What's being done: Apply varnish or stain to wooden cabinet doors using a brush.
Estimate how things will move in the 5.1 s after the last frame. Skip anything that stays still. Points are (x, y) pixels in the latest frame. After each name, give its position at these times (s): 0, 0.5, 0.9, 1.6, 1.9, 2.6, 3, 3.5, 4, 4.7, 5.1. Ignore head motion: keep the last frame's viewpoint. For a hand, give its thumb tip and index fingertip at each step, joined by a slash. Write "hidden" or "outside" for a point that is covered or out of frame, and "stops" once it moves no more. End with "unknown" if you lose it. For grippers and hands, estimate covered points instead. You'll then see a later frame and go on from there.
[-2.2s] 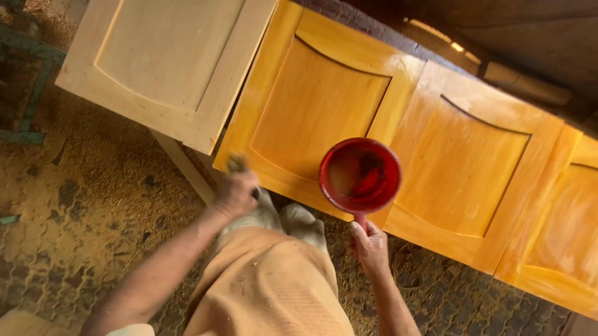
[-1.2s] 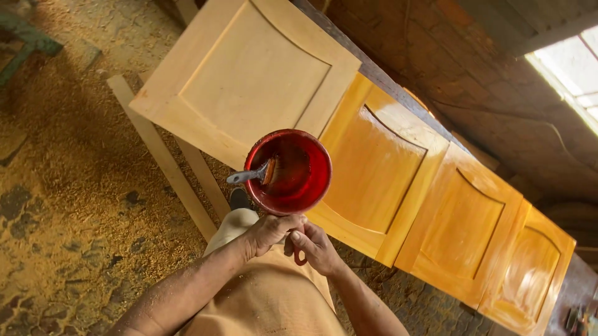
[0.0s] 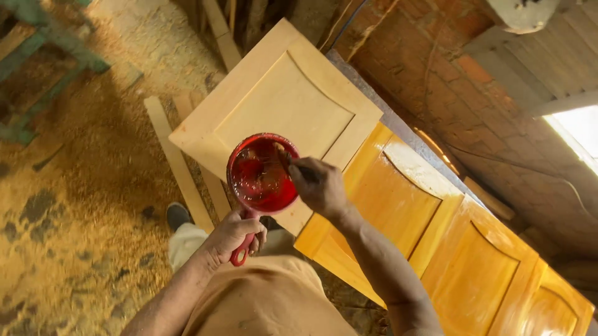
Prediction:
red plastic pot with handle: (264, 175) (194, 129) (184, 135) (155, 117) (134, 113) (152, 109) (151, 109) (156, 108) (141, 116) (136, 114) (129, 117)
paintbrush with dark handle: (292, 165) (245, 146) (285, 120) (263, 91) (267, 92) (254, 124) (299, 57) (352, 101) (313, 170) (309, 172) (240, 110)
left hand: (260, 224)/(260, 226) (173, 174)/(176, 176) (163, 177)/(165, 183) (162, 170)/(166, 174) (150, 171)/(155, 172) (171, 163)/(173, 164) (170, 162)/(173, 163) (166, 164)/(162, 162) (147, 172)/(154, 165) (153, 171)/(159, 167) (150, 176)/(158, 173)
right hand: (295, 171)/(295, 166) (251, 152)/(256, 148) (291, 119)/(291, 121) (259, 105)/(251, 83) (276, 101)/(275, 99) (262, 126)/(261, 124) (302, 79)/(298, 68) (358, 113)/(355, 108) (311, 161)/(312, 168) (312, 166)/(315, 172) (249, 118)/(245, 116)

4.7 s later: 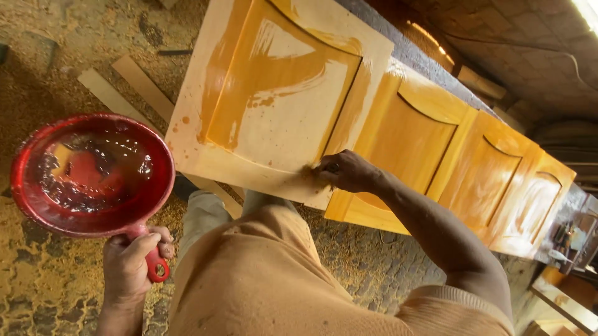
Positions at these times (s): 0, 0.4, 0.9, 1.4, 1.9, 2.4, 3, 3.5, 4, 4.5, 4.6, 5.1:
red plastic pot with handle: (93, 177) (88, 186) (98, 184) (92, 205) (108, 195) (117, 185) (139, 192) (156, 194) (125, 184) (118, 182) (113, 186) (122, 173)
paintbrush with dark handle: (320, 171) (224, 130) (329, 168) (290, 28) (267, 113) (225, 122) (266, 171) (168, 210) (277, 156) (275, 150) (269, 164) (331, 117)
left hand: (152, 237)/(155, 228) (151, 244)/(158, 236) (155, 242)/(156, 238) (156, 255)/(162, 249) (162, 248)/(167, 243) (163, 244)/(170, 244) (164, 255)/(162, 256) (168, 262)/(164, 259) (150, 243)/(157, 235) (165, 243)/(172, 242) (166, 249)/(172, 246) (170, 239)/(162, 234)
right hand: (322, 165)/(325, 169) (239, 139)/(231, 134) (326, 164)/(335, 169) (292, 37)/(289, 33) (278, 104)/(274, 109) (233, 119)/(221, 112) (271, 179)/(269, 170) (177, 220)/(172, 206) (287, 160)/(283, 152) (279, 167)/(281, 172) (277, 177)/(273, 174) (331, 144)/(328, 137)

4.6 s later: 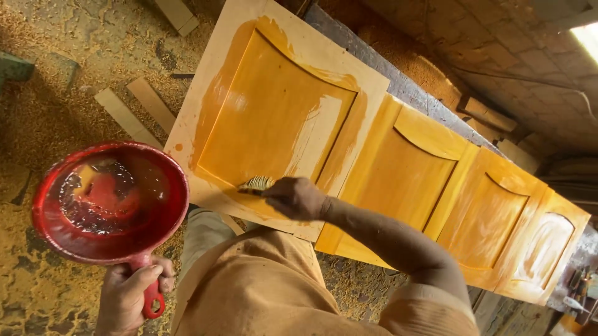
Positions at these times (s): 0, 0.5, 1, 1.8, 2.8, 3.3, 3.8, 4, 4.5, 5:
red plastic pot with handle: (111, 204) (120, 192) (103, 195) (93, 210) (99, 213) (95, 211) (121, 178) (109, 195) (88, 213) (181, 226)
paintbrush with dark handle: (263, 189) (325, 146) (361, 80) (313, 147) (359, 71) (340, 36) (344, 192) (289, 243) (286, 209) (216, 241)
left hand: (155, 268)/(162, 265) (160, 258)/(153, 252) (146, 263)/(145, 248) (150, 271)/(157, 266) (152, 265)/(151, 250) (155, 268)/(157, 250) (148, 250)/(144, 252) (136, 266)/(140, 263) (117, 279)/(124, 278) (182, 288)/(183, 285)
right hand: (269, 201)/(266, 198) (324, 172)/(321, 165) (365, 95)/(363, 83) (305, 150)/(311, 149) (356, 64)/(366, 68) (359, 28)/(357, 33) (346, 202)/(341, 205) (286, 251)/(285, 244) (296, 215)/(293, 209) (228, 253)/(228, 241)

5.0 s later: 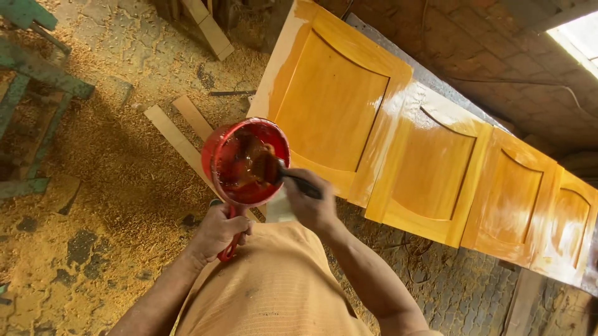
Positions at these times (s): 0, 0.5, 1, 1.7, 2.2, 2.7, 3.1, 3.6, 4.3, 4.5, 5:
red plastic pot with handle: (247, 163) (216, 166) (191, 162) (186, 168) (194, 157) (189, 162) (185, 160) (191, 167) (208, 168) (191, 180) (200, 232)
paintbrush with dark handle: (279, 172) (255, 171) (307, 155) (301, 115) (366, 180) (296, 123) (369, 174) (417, 77) (390, 172) (413, 95) outside
left hand: (248, 221)/(247, 222) (225, 221)/(231, 219) (203, 218)/(203, 212) (207, 224)/(208, 223) (208, 215)/(210, 213) (204, 220)/(206, 220) (200, 216)/(201, 209) (219, 220)/(217, 204) (235, 221)/(236, 215) (232, 239)/(232, 238) (248, 267)/(251, 267)
right hand: (291, 181)/(289, 174) (264, 173)/(260, 166) (320, 158)/(318, 153) (303, 112)/(303, 112) (378, 179)/(372, 178) (292, 124)/(291, 116) (377, 173)/(372, 173) (423, 76)/(419, 75) (395, 173)/(390, 171) (421, 86)/(421, 99) outside

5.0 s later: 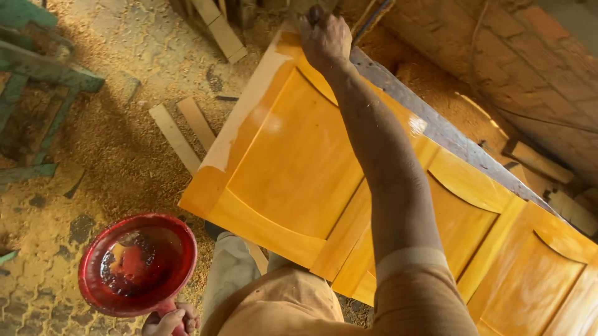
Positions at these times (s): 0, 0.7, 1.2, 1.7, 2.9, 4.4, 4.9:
red plastic pot with handle: (138, 267) (112, 268) (128, 253) (133, 245) (128, 232) (126, 193) (145, 188)
paintbrush with dark handle: (311, 19) (251, 131) (227, 203) (298, 65) (230, 221) (389, 111) (369, 243)
left hand: (179, 313)/(185, 311) (151, 315)/(157, 314) (159, 298)/(164, 292) (170, 293)/(174, 280) (156, 286)/(163, 286) (157, 252)/(164, 248) (168, 250)/(170, 245)
right hand: (307, 16)/(312, 21) (251, 132)/(253, 124) (229, 200)/(231, 196) (301, 82)/(292, 81) (232, 246)/(225, 234) (404, 112)/(402, 115) (367, 256)/(368, 257)

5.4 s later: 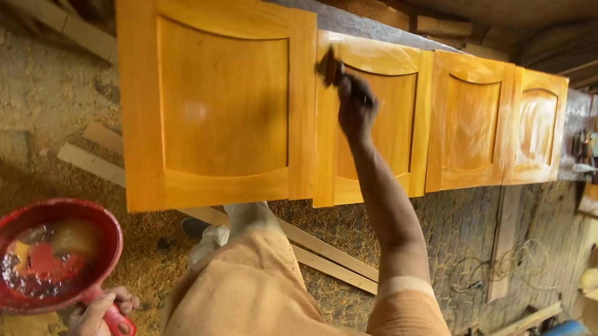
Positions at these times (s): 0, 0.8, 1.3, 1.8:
red plastic pot with handle: (52, 258) (66, 283) outside (56, 327)
paintbrush with dark handle: (340, 77) (295, 221) (123, 235) (302, 224)
left hand: (108, 296)/(105, 271) (118, 328)/(126, 327) outside outside
right hand: (343, 80)/(341, 77) (293, 227)/(292, 219) (131, 243)/(123, 233) (300, 233)/(302, 224)

